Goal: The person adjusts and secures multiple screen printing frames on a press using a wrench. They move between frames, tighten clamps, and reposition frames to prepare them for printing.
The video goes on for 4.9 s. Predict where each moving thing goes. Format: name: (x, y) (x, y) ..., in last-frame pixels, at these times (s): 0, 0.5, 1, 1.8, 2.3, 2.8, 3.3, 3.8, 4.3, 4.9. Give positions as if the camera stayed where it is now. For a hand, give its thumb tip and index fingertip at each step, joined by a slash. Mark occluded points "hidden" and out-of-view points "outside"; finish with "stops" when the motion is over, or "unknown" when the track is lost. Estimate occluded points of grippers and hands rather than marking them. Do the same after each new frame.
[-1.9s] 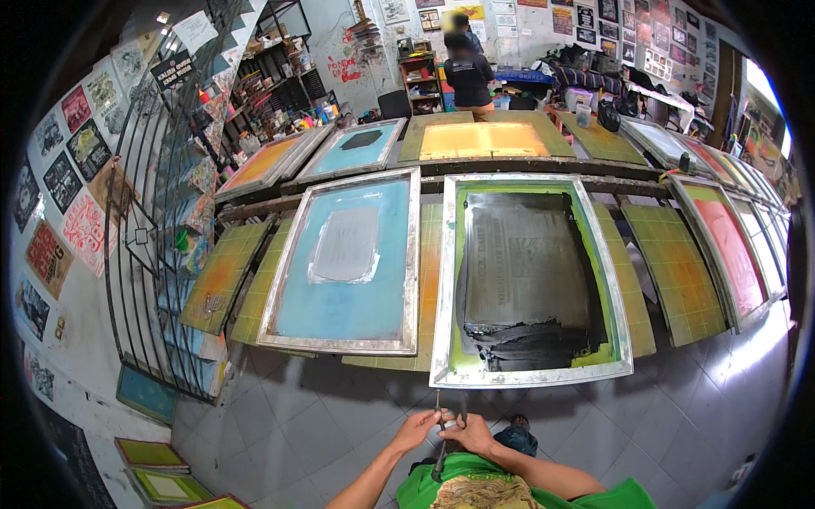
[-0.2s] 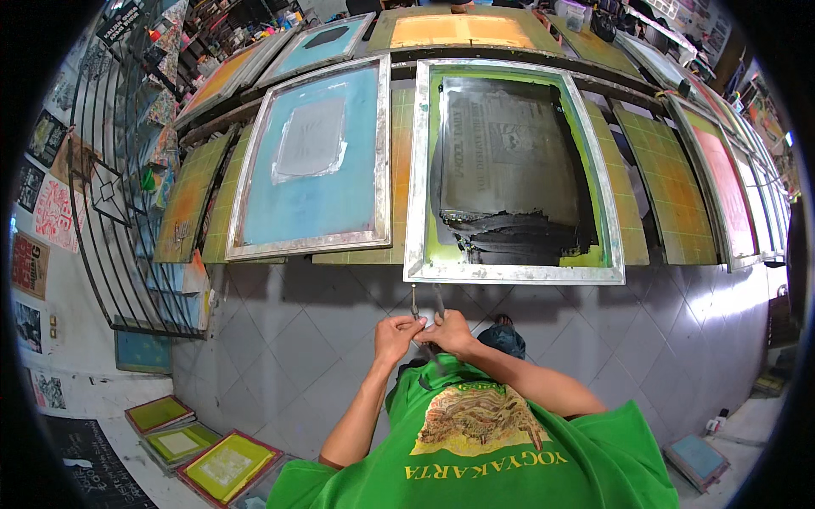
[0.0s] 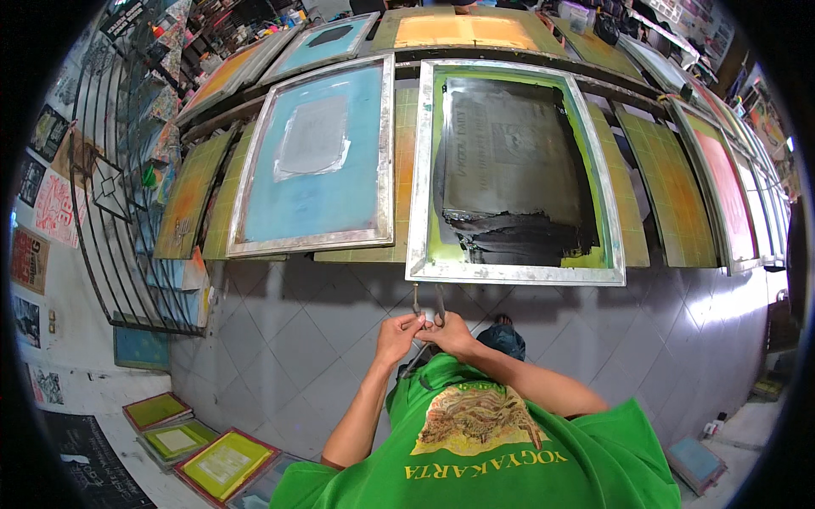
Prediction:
Y-shaped socket wrench: (425, 349) (425, 346) (422, 349) (453, 333) (469, 334) (469, 332) (477, 332) stops
small open-end spanner: (441, 303) (437, 307) (435, 312) (487, 306) (493, 310) stops
left hand: (424, 318)/(428, 320) (421, 319)/(429, 315) (416, 306)/(413, 302) (418, 294)/(410, 294) (417, 295)/(417, 299) (423, 294)/(423, 296) (424, 293)/(426, 298) (428, 293)/(424, 299) (429, 294)/(429, 299) (436, 295)/(426, 299)
right hand: (418, 337)/(437, 332) (423, 336)/(415, 323) (415, 343)/(434, 339) (460, 321)/(473, 326) (471, 319)/(479, 320) (470, 318)/(479, 319) (473, 318)/(479, 321) stops

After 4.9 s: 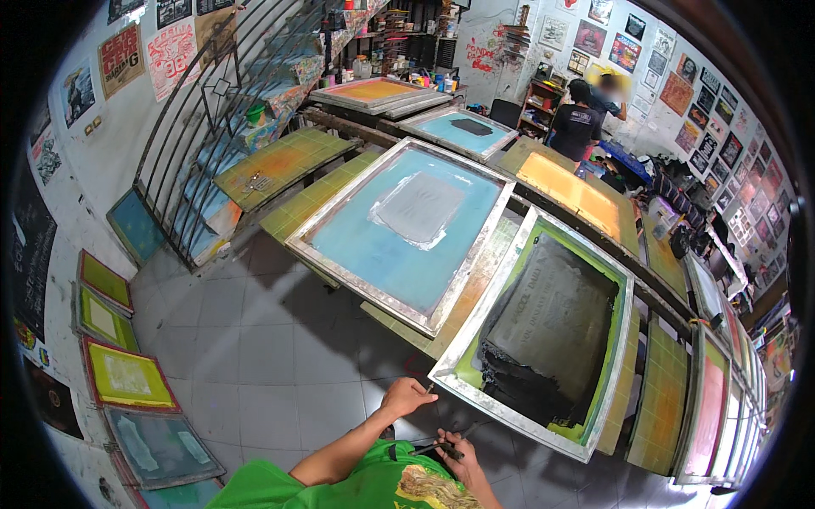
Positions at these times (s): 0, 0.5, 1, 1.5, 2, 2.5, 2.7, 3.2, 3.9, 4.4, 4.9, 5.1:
Y-shaped socket wrench: (444, 445) (443, 443) (483, 454) (476, 461) (451, 487) outside outside (565, 483) (574, 476) (592, 444) (585, 432) (579, 421)
small open-end spanner: (467, 433) (466, 426) (498, 445) (484, 470) (469, 496) outside outside (592, 472) (594, 456) (599, 422) (593, 411) (587, 398)
small metal bolt: (430, 388) (401, 391) (319, 307) (258, 229) (240, 186) (255, 180) hidden hidden hidden hidden hidden hidden
screen frame with black ink: (550, 330) (550, 330) (550, 330) (550, 330) (550, 330) (550, 330) (550, 330) (550, 330) (550, 329) (545, 328) (541, 311) (529, 307)
blue screen frame with grey patch: (407, 223) (407, 223) (407, 223) (407, 223) (407, 223) (407, 223) (407, 223) (411, 218) (408, 207) (513, 239) stops
left hand: (436, 397)/(423, 395) (404, 396)/(405, 401) (326, 371)/(330, 375) (260, 234)/(254, 230) (243, 193)/(244, 189) (261, 187)/(257, 187) (266, 218)/(259, 221) (303, 252)/(286, 265) (319, 249)/(302, 243) (462, 330)/(446, 331) (454, 299)/(439, 300) (446, 292)/(429, 289)
right hand: (447, 435)/(454, 436) (444, 430)/(450, 434) (487, 439)/(486, 444) (476, 447)/(473, 452) (412, 447)/(408, 450) outside outside (586, 469)/(574, 473) (591, 457)/(588, 466) (594, 428)/(592, 438) (587, 415)/(584, 426) (582, 402)/(581, 410)

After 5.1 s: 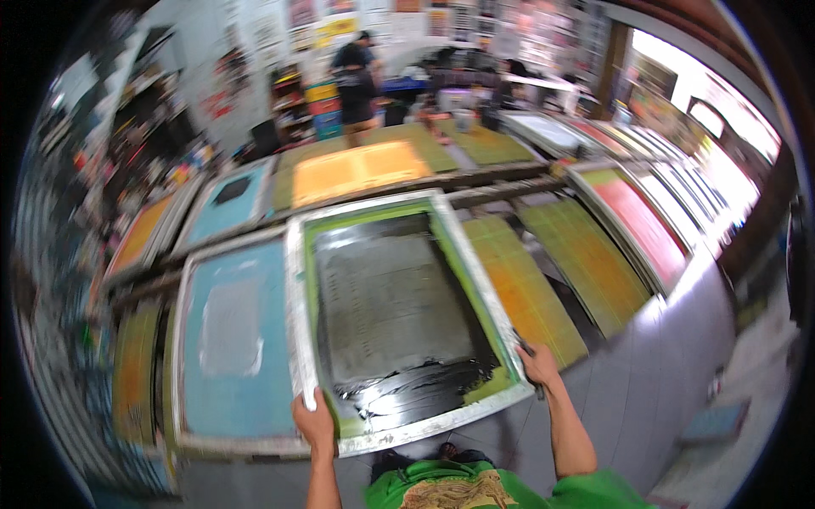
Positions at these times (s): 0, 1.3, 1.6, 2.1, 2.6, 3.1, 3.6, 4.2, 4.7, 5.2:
Y-shaped socket wrench: (531, 361) (608, 454) (645, 447) (684, 384) (706, 294) (693, 256) (685, 250) (685, 272) (663, 360) (597, 410)
small open-end spanner: (520, 338) (616, 436) (656, 432) (691, 368) (707, 276) hidden hidden hidden (658, 364) (583, 420)
screen frame with red ink: (637, 223) (637, 223) (637, 223) (637, 223) (637, 231) (620, 236) (622, 235) (641, 260) (664, 416) outside
left hand: (318, 389)/(306, 393) (572, 403)/(569, 399) (622, 388)/(618, 387) (645, 325)/(639, 328) (658, 283)/(640, 280) (647, 269)/(633, 286) (654, 268)/(643, 279) (657, 392)/(638, 401) outside outside
right hand: (518, 348)/(524, 350) (610, 440)/(600, 449) (649, 435)/(642, 441) (690, 368)/(681, 374) (706, 281)/(706, 282) (687, 249)/(688, 255) (681, 245)/(679, 249) (684, 269)/(678, 275) (667, 361)/(659, 366) (597, 423)/(582, 422)

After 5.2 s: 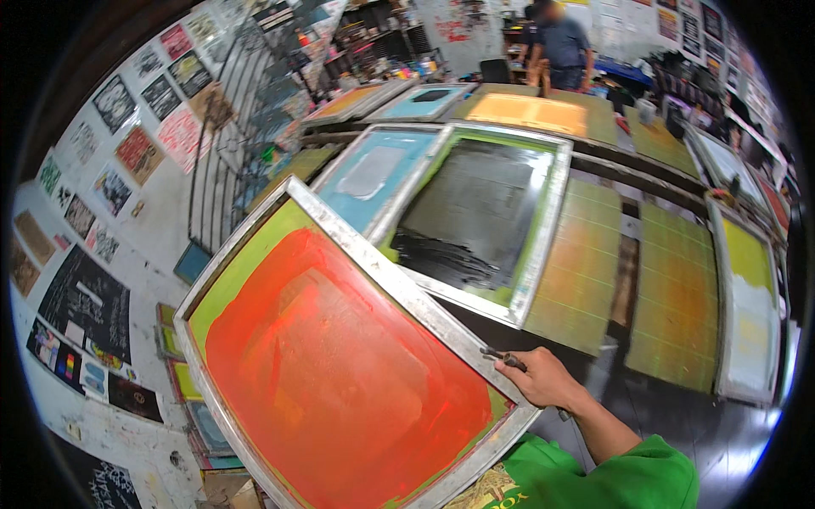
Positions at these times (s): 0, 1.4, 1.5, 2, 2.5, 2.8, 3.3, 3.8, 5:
Y-shaped socket wrench: (516, 364) (288, 208) (289, 196) (299, 165) (326, 131) (338, 118) (349, 116) (275, 187) (286, 353)
small open-end spanner: (493, 354) (286, 203) (288, 190) (303, 154) (329, 121) (319, 133) (302, 155) (284, 181) (301, 347)
screen frame with red ink: (346, 369) (247, 211) (254, 195) (291, 149) (332, 123) (344, 117) (349, 116) (350, 102) (350, 102)
left hand: (279, 503)/(289, 494) (194, 261)/(204, 272) (198, 239)/(208, 251) (236, 162)/(244, 170) (281, 123)/(287, 133) (294, 118)/(298, 127) (297, 124)/(300, 125) (298, 115)/(299, 115) (331, 232)/(337, 235)
right hand: (497, 368)/(497, 363) (281, 207)/(288, 212) (283, 194)/(290, 199) (297, 158)/(300, 166) (324, 125)/(328, 133) (335, 116)/(339, 123) (345, 115)/(351, 121) (281, 180)/(283, 186) (291, 343)/(291, 352)

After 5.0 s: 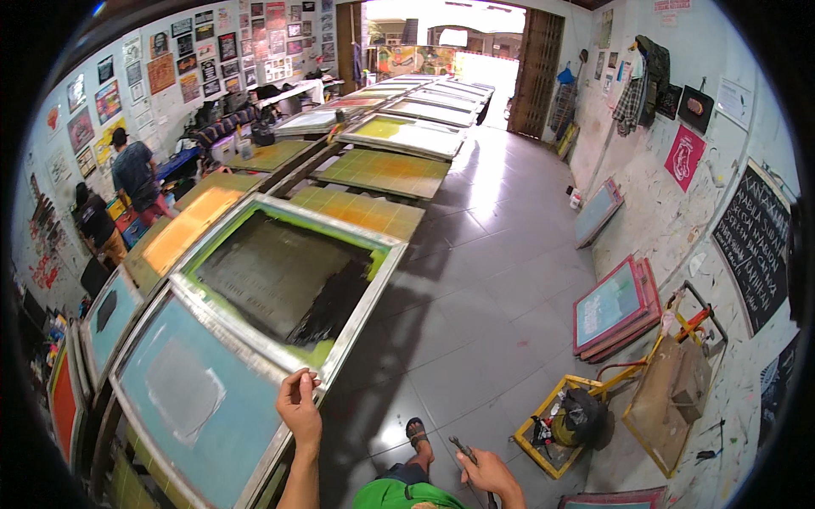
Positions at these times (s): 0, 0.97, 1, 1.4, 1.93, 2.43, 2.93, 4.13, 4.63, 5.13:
Y-shaped socket wrench: (476, 463) (543, 257) (542, 247) (516, 196) (497, 151) (475, 133) (467, 137) (455, 158) (492, 185) (484, 136)
small open-end spanner: (460, 447) (505, 237) (505, 233) (509, 191) (491, 148) (465, 128) hidden hidden (497, 185) (484, 136)
yellow-green screen frame with white ink: (401, 134) (401, 134) (401, 134) (401, 134) (401, 134) (414, 144) (413, 142) (382, 121) (448, 129) (529, 147)
left hand: (305, 376)/(309, 371) (479, 209)/(481, 213) (479, 206)/(480, 210) (457, 190)/(457, 194) (428, 162)/(423, 169) (421, 165)/(419, 177) (416, 156)/(421, 168) (487, 80)/(470, 89) unknown
right hand: (462, 457)/(469, 465) (537, 252)/(543, 261) (536, 243)/(543, 252) (509, 189)/(512, 201) (492, 148)/(492, 150) (468, 130)/(468, 128) (464, 137)/(465, 138) (451, 154)/(448, 163) (496, 184)/(489, 187) (490, 138)/(475, 132)

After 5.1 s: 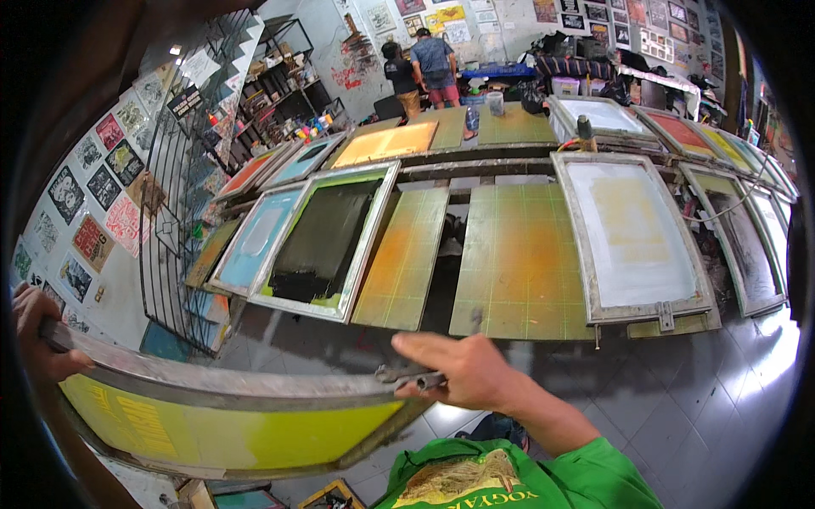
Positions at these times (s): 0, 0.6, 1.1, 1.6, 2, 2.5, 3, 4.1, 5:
Y-shaped socket wrench: (433, 378) (488, 370) (560, 328) (575, 336) (560, 304) (565, 305) (543, 315) (402, 294) (418, 302)
small open-end spanner: (397, 373) hidden hidden hidden hidden hidden hidden (465, 363) (491, 339)
yellow-green screen frame with white ink: (236, 420) (261, 256) (404, 227) (474, 269) (472, 244) stops
left hand: (88, 356)/(52, 311) (126, 131)/(117, 79) (240, 289)/(263, 290) (370, 288)/(363, 314) (380, 267)/(371, 292) (388, 266)/(381, 288) (387, 264)/(386, 268) (413, 297)/(404, 309) (420, 301)/(412, 309)
right hand: (410, 393)/(406, 346) (441, 396)/(452, 371) (536, 315)/(538, 329) (565, 327)/(567, 338) (553, 297)/(556, 306) (561, 297)/(561, 306) (548, 294)/(537, 303) (469, 354)/(463, 362) (495, 338)/(507, 354)

